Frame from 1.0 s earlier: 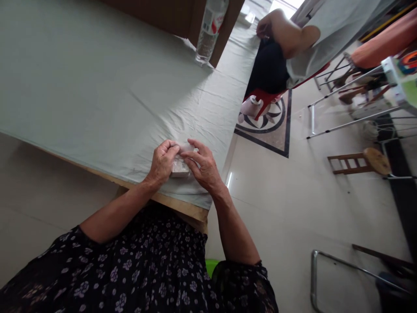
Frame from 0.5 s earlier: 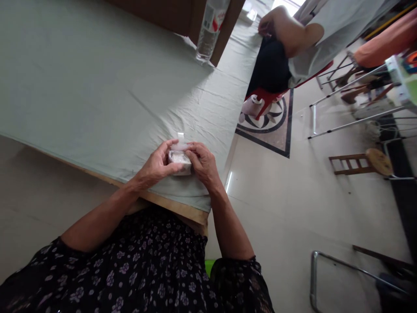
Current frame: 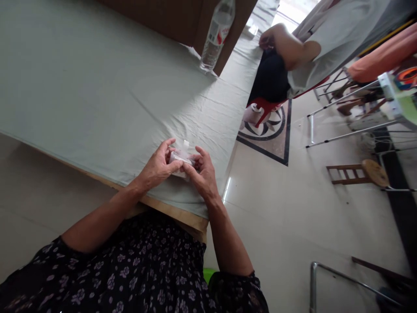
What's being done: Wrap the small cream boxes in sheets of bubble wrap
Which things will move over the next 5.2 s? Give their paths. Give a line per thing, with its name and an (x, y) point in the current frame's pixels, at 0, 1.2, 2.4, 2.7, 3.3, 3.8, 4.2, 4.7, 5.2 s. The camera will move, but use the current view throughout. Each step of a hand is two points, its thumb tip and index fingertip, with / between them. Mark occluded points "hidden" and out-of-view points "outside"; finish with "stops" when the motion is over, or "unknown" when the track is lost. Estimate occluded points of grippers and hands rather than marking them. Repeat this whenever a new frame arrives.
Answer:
small cream box with red logo: (182, 166) (187, 166) (184, 163) (183, 164) (184, 160) (184, 160) (184, 160) (184, 160) (184, 154)
left hand: (181, 161)/(175, 140) (182, 167)/(183, 161) (182, 168)/(184, 160) (182, 169)/(180, 156) (175, 174)/(177, 143) (173, 166)/(174, 136) (162, 176)/(164, 154) (177, 160)/(174, 133) (178, 162)/(179, 135)
right hand: (183, 163)/(192, 146) (192, 147)/(184, 135) (185, 146)/(188, 153) (188, 171)/(180, 169) (181, 180)/(197, 149) (184, 165)/(196, 142) (199, 191)/(196, 180) (207, 174)/(204, 171) (186, 154)/(185, 145)

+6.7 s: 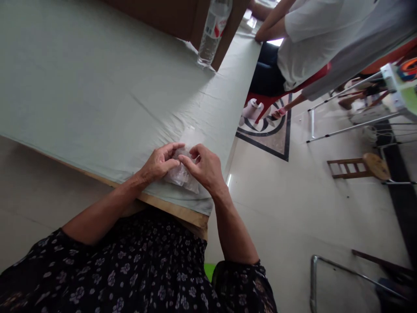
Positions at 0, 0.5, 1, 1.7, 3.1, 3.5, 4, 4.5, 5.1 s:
small cream box with red logo: (180, 172) (184, 173) (219, 146) (219, 146) (219, 146) (219, 146) (219, 146) (219, 146) (194, 150)
sheet of bubble wrap: (185, 167) (191, 160) (192, 156) (190, 154) (176, 157) stops
left hand: (180, 162)/(186, 147) (185, 164)/(178, 157) (161, 146)/(159, 150) (185, 157)/(184, 139) (169, 175)/(171, 149) (169, 180)/(172, 155) (161, 168)/(163, 150) (165, 169)/(169, 152) (164, 175)/(167, 151)
right hand: (180, 156)/(190, 158) (202, 149)/(200, 154) (215, 149)/(216, 147) (204, 162)/(202, 153) (215, 152)/(225, 137) (179, 176)/(184, 157) (202, 175)/(203, 167) (214, 160)/(210, 160) (193, 156)/(197, 139)

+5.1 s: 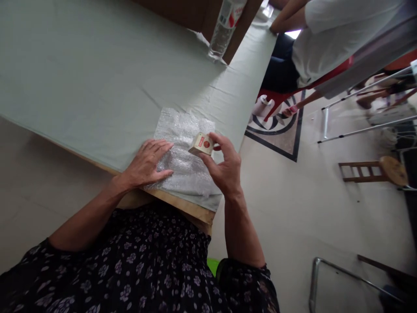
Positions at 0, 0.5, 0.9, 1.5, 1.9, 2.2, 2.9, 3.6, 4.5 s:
small cream box with red logo: (202, 145) (184, 154) (185, 153) (185, 153) (186, 151) (186, 158) stops
sheet of bubble wrap: (185, 152) (185, 152) (185, 152) (184, 145) (185, 136) (187, 142) (187, 142) (185, 141) (185, 137)
left hand: (170, 169)/(174, 145) (170, 170)/(175, 145) (167, 172)/(172, 149) (174, 162)/(171, 165) (185, 147)/(180, 148) (185, 155)/(176, 156) (176, 152)/(171, 150) (162, 152)/(161, 139) (163, 150)/(153, 153)
right hand: (201, 151)/(206, 133) (183, 160)/(180, 144) (186, 181)/(188, 161) (197, 165)/(198, 168) (195, 149)/(199, 153) (195, 156)/(197, 159) (184, 166)/(178, 156) (179, 162)/(178, 152) (178, 160)/(178, 155)

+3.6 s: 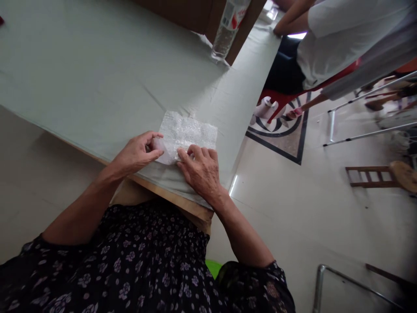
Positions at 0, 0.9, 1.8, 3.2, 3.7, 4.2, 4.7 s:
small cream box with red logo: (185, 156) (184, 155) (190, 159) (188, 161) (189, 159) (184, 163) (186, 167)
sheet of bubble wrap: (186, 140) (186, 135) (196, 144) (192, 146) (196, 145) (192, 155) (188, 165)
left hand: (164, 150)/(163, 138) (164, 148)/(155, 151) (185, 156)/(187, 153) (188, 161)/(192, 146) (187, 163)/(199, 151) (185, 163)/(187, 147) (180, 162)/(188, 155)
right hand: (180, 160)/(179, 151) (178, 159)/(179, 153) (205, 164)/(217, 152) (204, 158)/(208, 138) (190, 142)/(195, 140) (192, 148)/(189, 151) (187, 174)/(184, 156)

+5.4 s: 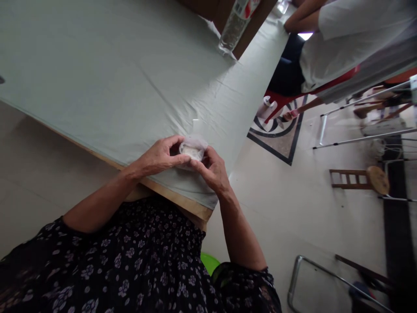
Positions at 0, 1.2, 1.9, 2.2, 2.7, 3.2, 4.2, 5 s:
sheet of bubble wrap: (192, 150) (188, 153) (186, 154) (188, 155) (191, 148) (193, 149) (198, 144) (203, 142)
left hand: (192, 157)/(192, 150) (189, 148)/(190, 135) (187, 142)/(191, 137) (187, 142)/(190, 137) (182, 140)/(185, 131) (184, 146)/(187, 134) (184, 162)/(196, 138) (188, 157)/(188, 156)
right hand: (190, 159)/(192, 149) (193, 142)/(191, 143) (190, 154)/(185, 154) (182, 170)/(185, 157) (188, 155)/(189, 148) (197, 151)/(195, 146) (217, 96)/(211, 96) (193, 144)/(203, 152)

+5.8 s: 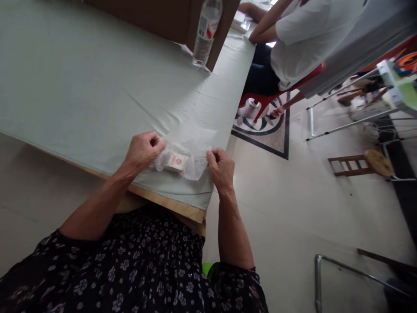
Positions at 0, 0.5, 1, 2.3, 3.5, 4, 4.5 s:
small cream box with red logo: (177, 163) (178, 162) (178, 162) (178, 162) (185, 150) (176, 156) (174, 156)
sheet of bubble wrap: (186, 152) (179, 147) (180, 155) (171, 154) stops
left hand: (162, 143)/(157, 149) (156, 141)/(159, 137) (166, 150)/(168, 150) (167, 170)/(171, 154) (166, 176)/(167, 149) (165, 177)/(167, 149) (159, 179)/(160, 153)
right hand: (209, 151)/(209, 158) (197, 152)/(200, 145) (182, 186)/(176, 181) (178, 162)/(181, 145) (185, 158)/(187, 139) (176, 163)/(171, 146) (179, 197)/(178, 185)

